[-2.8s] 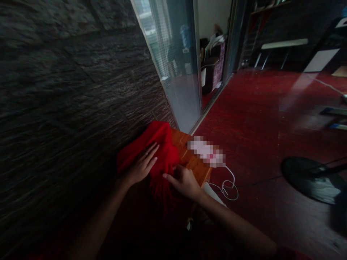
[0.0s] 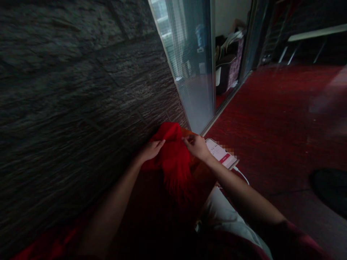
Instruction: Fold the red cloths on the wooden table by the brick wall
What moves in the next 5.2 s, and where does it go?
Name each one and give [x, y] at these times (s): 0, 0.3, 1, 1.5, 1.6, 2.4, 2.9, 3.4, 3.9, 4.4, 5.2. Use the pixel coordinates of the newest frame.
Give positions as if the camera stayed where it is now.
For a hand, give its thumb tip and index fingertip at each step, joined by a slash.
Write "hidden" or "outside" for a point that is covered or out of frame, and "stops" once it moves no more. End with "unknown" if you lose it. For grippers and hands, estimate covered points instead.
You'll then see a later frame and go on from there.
left hand: [165, 142]/[166, 150] [163, 144]/[162, 150] [164, 145]/[163, 153] [163, 145]/[163, 152] [163, 145]/[163, 152] [170, 125]/[170, 124] [153, 129]/[155, 130] [146, 161]/[146, 149] [147, 154]/[149, 149] [144, 153]/[144, 148] [148, 159]/[149, 151]
right hand: [182, 141]/[183, 147] [171, 141]/[181, 145] [180, 138]/[183, 145] [182, 172]/[188, 179] [181, 176]/[189, 182] [173, 170]/[182, 177] [177, 150]/[184, 157] [155, 161]/[158, 157] [157, 147]/[151, 141] [154, 144]/[145, 144] [175, 128]/[170, 122]

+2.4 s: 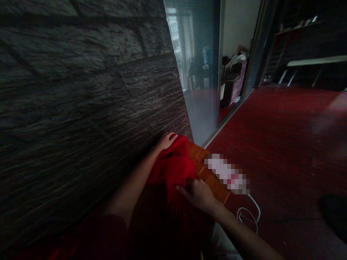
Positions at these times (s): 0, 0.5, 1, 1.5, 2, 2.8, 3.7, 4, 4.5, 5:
left hand: [176, 136]/[176, 134] [160, 139]/[161, 140] [150, 172]/[151, 159] [151, 165]/[153, 159] [148, 163]/[149, 157] [151, 170]/[153, 161] [152, 172]/[151, 162] [151, 177]/[147, 164] outside/[41, 258] outside
right hand: [178, 185]/[187, 193] [184, 164]/[191, 172] [159, 173]/[162, 169] [162, 157]/[156, 150] [159, 155]/[150, 154] [181, 139]/[176, 133] [183, 138]/[181, 136] [179, 137]/[176, 132] [169, 142]/[170, 131] outside

